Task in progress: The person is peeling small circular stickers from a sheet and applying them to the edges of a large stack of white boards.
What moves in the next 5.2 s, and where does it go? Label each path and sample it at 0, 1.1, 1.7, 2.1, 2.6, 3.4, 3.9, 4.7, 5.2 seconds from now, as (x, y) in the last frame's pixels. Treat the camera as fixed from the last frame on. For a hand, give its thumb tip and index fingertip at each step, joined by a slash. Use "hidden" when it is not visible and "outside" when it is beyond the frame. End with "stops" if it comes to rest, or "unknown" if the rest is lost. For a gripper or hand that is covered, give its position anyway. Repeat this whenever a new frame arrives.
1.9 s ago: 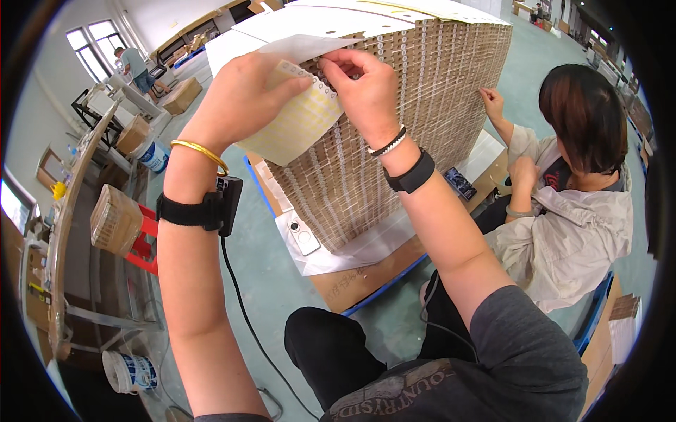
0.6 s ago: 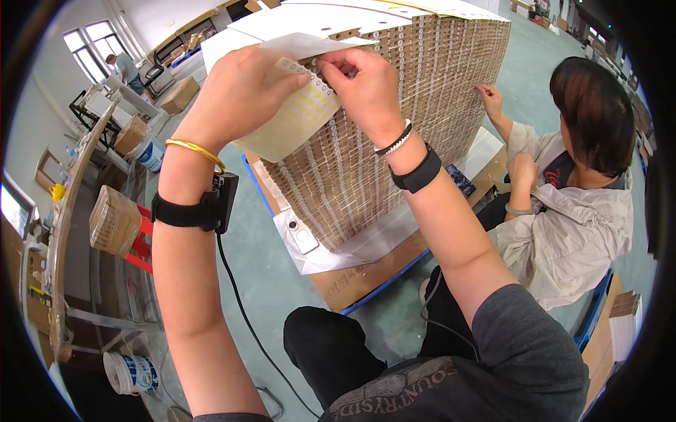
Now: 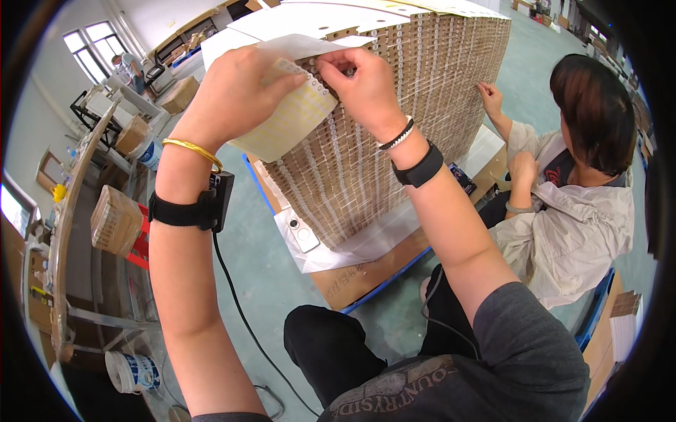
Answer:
left hand: (299, 78)/(282, 64) (299, 81)/(283, 72) (300, 83)/(281, 70) (301, 86)/(281, 73) (299, 85)/(283, 73) (300, 84)/(280, 72) (293, 85)/(276, 74) stops
right hand: (323, 66)/(324, 63) (324, 72)/(325, 71) (329, 80)/(329, 77) (325, 82)/(325, 79) (325, 80)/(326, 80) (322, 82)/(325, 77) (324, 85)/(325, 84) (327, 88)/(328, 86) (327, 93)/(327, 91)

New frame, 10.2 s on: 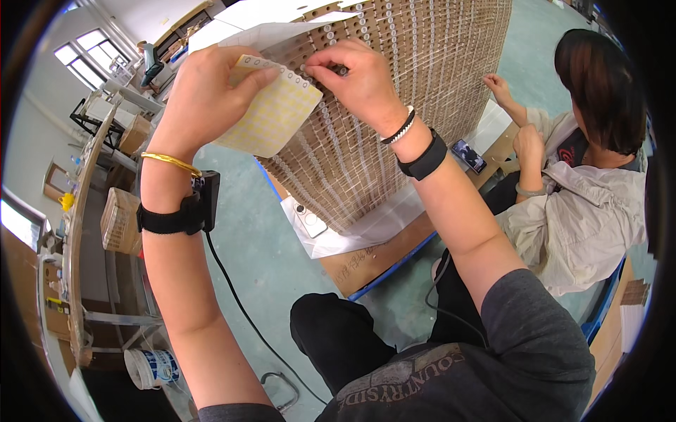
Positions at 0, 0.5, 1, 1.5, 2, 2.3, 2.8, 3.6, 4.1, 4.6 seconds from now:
right hand: (312, 69)/(316, 63) (321, 77)/(322, 75) (317, 77)/(318, 75) (317, 78)/(319, 77) (316, 84)/(318, 78) (318, 83)/(321, 84) (321, 92)/(324, 92) (328, 103)/(329, 101) (322, 96)/(324, 95) (323, 102)/(326, 101)

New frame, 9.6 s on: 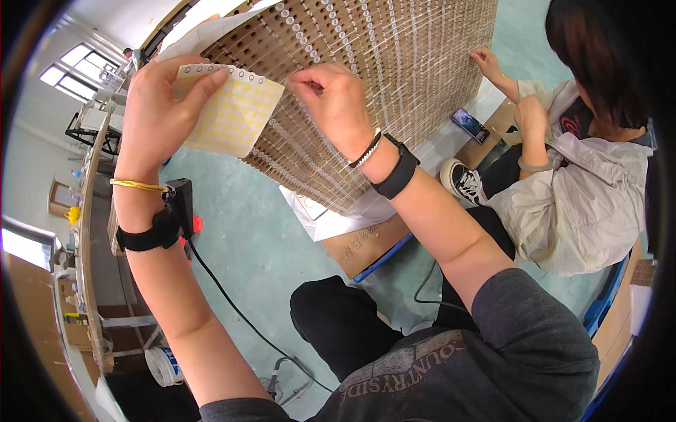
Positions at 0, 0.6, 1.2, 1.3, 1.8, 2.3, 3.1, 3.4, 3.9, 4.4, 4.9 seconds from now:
yellow sticker sheet: (231, 112) (227, 112) (227, 113) (228, 111) (228, 111) (228, 111) (225, 118) (216, 137) (215, 128) (226, 118) (223, 120)
small white circular sticker: hidden hidden hidden hidden hidden hidden hidden (374, 236) (380, 231) (305, 89) (290, 79)
left hand: (219, 73)/(202, 71) (218, 75)/(201, 73) (214, 74)/(197, 71) (216, 73)/(199, 69) (220, 74)/(203, 69) (220, 74)/(202, 67) (219, 57)/(208, 52) (232, 68)/(210, 60) (233, 60)/(221, 54) (225, 79)/(207, 74) (221, 81)/(206, 76)
right hand: (296, 87)/(297, 83) (295, 92)/(300, 86) (293, 88)/(295, 84) (295, 86)/(296, 85) (294, 88)/(296, 85) (295, 85)/(297, 82) (367, 258)/(373, 255) (387, 260)/(388, 256) (378, 246)/(384, 247) (307, 102)/(309, 93) (295, 89)/(297, 80)

